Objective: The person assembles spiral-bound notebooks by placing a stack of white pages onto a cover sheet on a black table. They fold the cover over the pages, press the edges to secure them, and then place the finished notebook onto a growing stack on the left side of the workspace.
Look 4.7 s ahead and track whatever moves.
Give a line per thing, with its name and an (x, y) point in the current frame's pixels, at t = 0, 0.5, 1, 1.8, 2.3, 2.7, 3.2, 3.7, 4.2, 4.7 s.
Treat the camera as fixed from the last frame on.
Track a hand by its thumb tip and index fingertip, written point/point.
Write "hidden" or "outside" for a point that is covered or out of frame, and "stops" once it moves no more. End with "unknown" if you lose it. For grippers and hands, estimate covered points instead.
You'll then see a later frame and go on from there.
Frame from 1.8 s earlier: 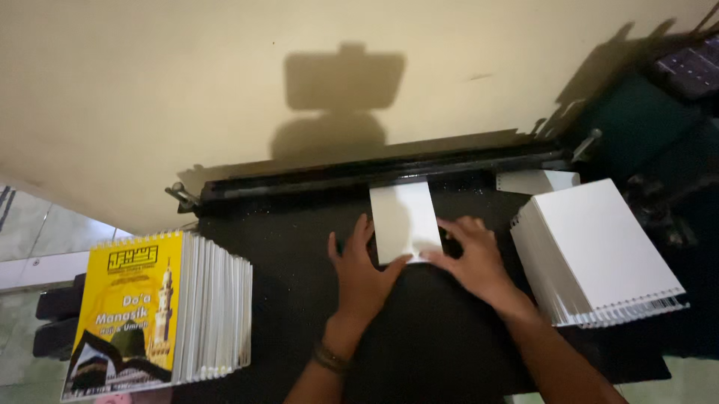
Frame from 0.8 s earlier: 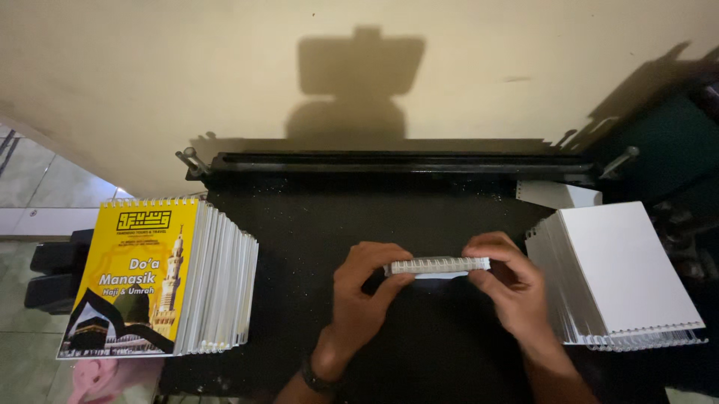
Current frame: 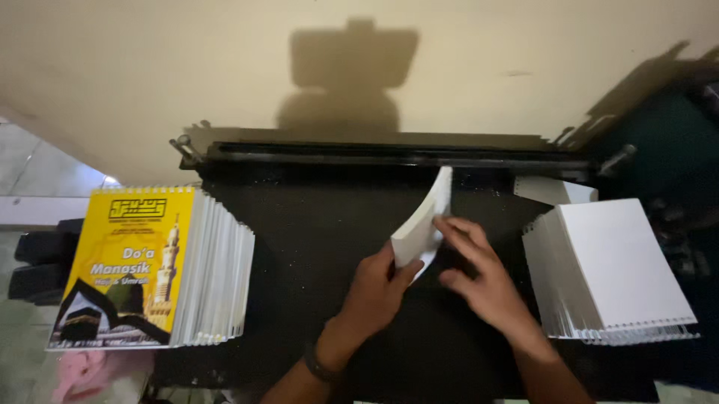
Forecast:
spiral notebook with yellow cover: (424, 224) (417, 233) (420, 236) (391, 218) (413, 236) (416, 244) (419, 238) (426, 241) (390, 274) (390, 273)
left hand: (418, 263)/(415, 243) (424, 264)/(416, 227) (418, 266)/(411, 230) (355, 243)/(361, 219) (391, 247)/(375, 215) (394, 254)/(350, 197) (385, 250)/(383, 224) (377, 265)/(380, 240) (349, 306)/(344, 280) (344, 311)/(343, 285)
right hand: (439, 272)/(436, 221) (426, 262)/(442, 211) (418, 273)/(439, 209) (480, 241)/(475, 226) (454, 254)/(451, 232) (456, 252)/(455, 237) (459, 249)/(458, 219) (454, 253)/(457, 228) (440, 265)/(435, 244) (424, 278)/(423, 257)

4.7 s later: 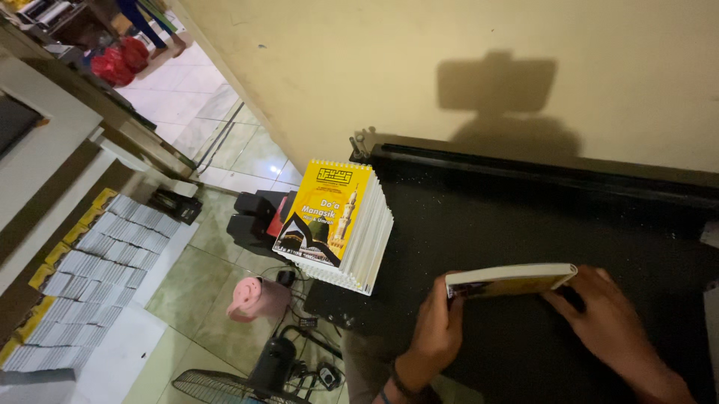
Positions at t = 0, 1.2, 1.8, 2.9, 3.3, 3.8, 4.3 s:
spiral notebook with yellow cover: (510, 281) (508, 278) (505, 276) (460, 269) (310, 212) (318, 208) (309, 208)
left hand: (458, 297)/(461, 275) (455, 294)/(456, 281) (455, 296)/(454, 284) (409, 315)/(402, 303) (284, 254)/(285, 263) (268, 260)/(246, 237) (297, 260)/(261, 233)
right hand: (548, 300)/(551, 279) (550, 295)/(550, 278) (558, 294)/(575, 247) (536, 266)/(528, 245) (377, 159)/(371, 156) (375, 173)/(370, 165) (367, 178)/(363, 167)

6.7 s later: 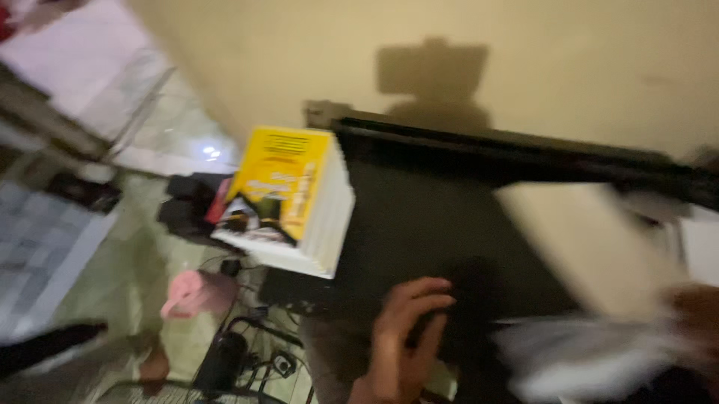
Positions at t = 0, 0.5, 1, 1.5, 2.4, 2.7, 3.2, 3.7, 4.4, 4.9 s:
spiral notebook with yellow cover: (595, 281) (481, 328) (488, 314) (491, 315) (487, 273) (487, 276) (490, 274) (495, 267) (514, 203) (515, 199)
left hand: (437, 315)/(449, 302) (462, 338)/(452, 292) (459, 322)/(461, 299) (459, 317)/(462, 302) (465, 309)/(441, 267) (464, 319)/(442, 269) (469, 333)/(450, 272) (467, 313)/(454, 258) (495, 238)/(478, 192) (504, 238)/(483, 187)
right hand: (652, 329)/(634, 305) (499, 340)/(477, 303) (503, 335)/(497, 299) (518, 336)/(508, 303) (529, 298)/(538, 275) (516, 336)/(539, 296) (493, 350)/(524, 300) (501, 326)/(531, 286) (520, 249)/(544, 217) (521, 244)/(543, 211)

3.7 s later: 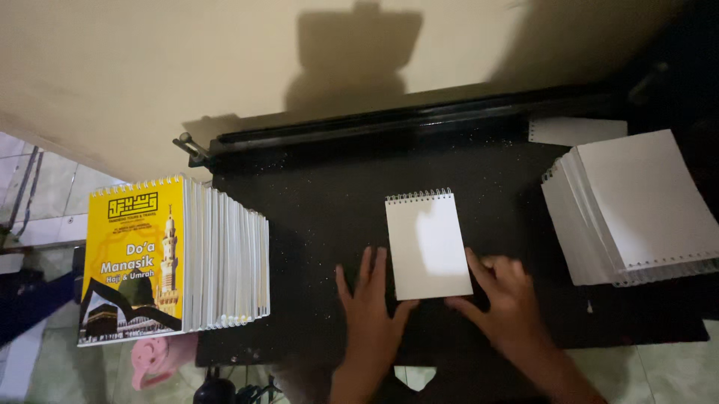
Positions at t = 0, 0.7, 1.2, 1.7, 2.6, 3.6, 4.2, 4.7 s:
spiral notebook with yellow cover: (428, 245) (428, 175) (429, 170) (428, 169) (429, 171) (436, 215) (434, 236) (436, 238)
left hand: (413, 301)/(385, 250) (419, 217)/(389, 175) (427, 214)/(393, 167) (424, 213)/(391, 167) (425, 214)/(393, 171) (405, 225)/(378, 191) (392, 236)/(392, 221) (395, 243)/(392, 226)
right hand: (450, 299)/(467, 252) (447, 218)/(461, 178) (448, 212)/(461, 172) (449, 213)/(461, 174) (449, 213)/(462, 175) (467, 218)/(484, 186) (460, 238)/(459, 210) (440, 248)/(435, 238)

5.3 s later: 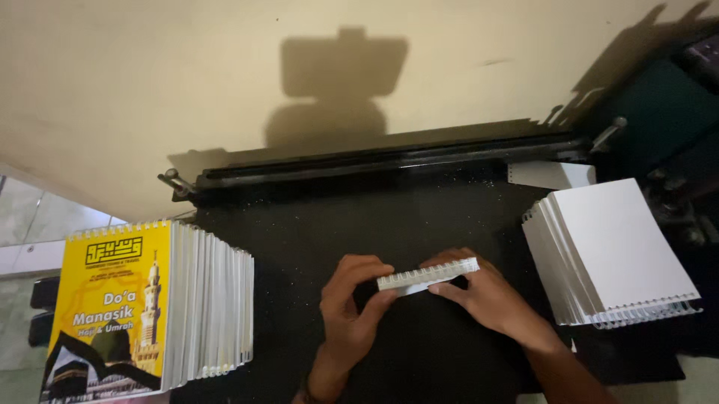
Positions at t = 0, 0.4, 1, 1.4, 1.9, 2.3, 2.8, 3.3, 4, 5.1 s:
spiral notebook with yellow cover: (427, 277) (414, 242) (420, 246) (420, 250) (413, 242) (374, 235) (405, 256) (415, 262) (408, 256) (320, 368)
left hand: (393, 288)/(389, 272) (424, 296)/(384, 237) (411, 278)/(409, 250) (418, 286)/(410, 250) (392, 267)/(392, 245) (334, 266)/(342, 243) (395, 270)/(374, 243) (390, 273)/(381, 250) (378, 269)/(363, 244) (290, 388)/(282, 354)
right hand: (432, 288)/(423, 268) (437, 276)/(425, 255) (417, 297)/(442, 218) (424, 298)/(442, 220) (441, 265)/(477, 211) (486, 257)/(484, 237) (464, 259)/(462, 234) (465, 267)/(466, 242) (456, 256)/(455, 233) (431, 280)/(417, 255)

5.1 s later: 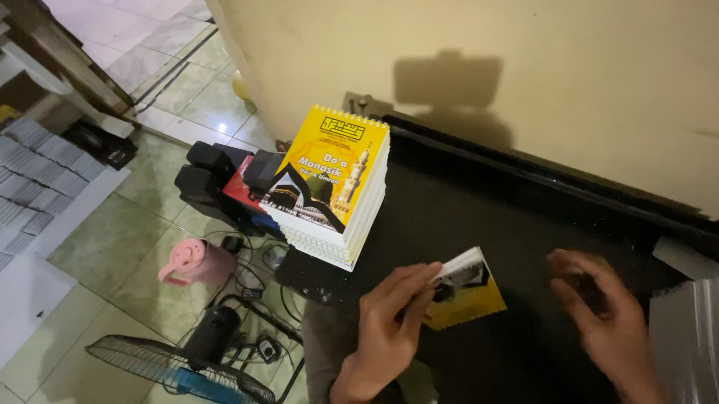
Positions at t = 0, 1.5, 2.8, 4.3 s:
spiral notebook with yellow cover: (462, 291) (324, 161) (318, 161) (330, 165)
left hand: (428, 293)/(435, 265) (280, 217)/(253, 190) (272, 210)/(242, 187) (292, 217)/(265, 190)
right hand: (557, 290)/(551, 263) (356, 116)/(352, 107) (379, 123)/(367, 112) (397, 135)/(386, 114)

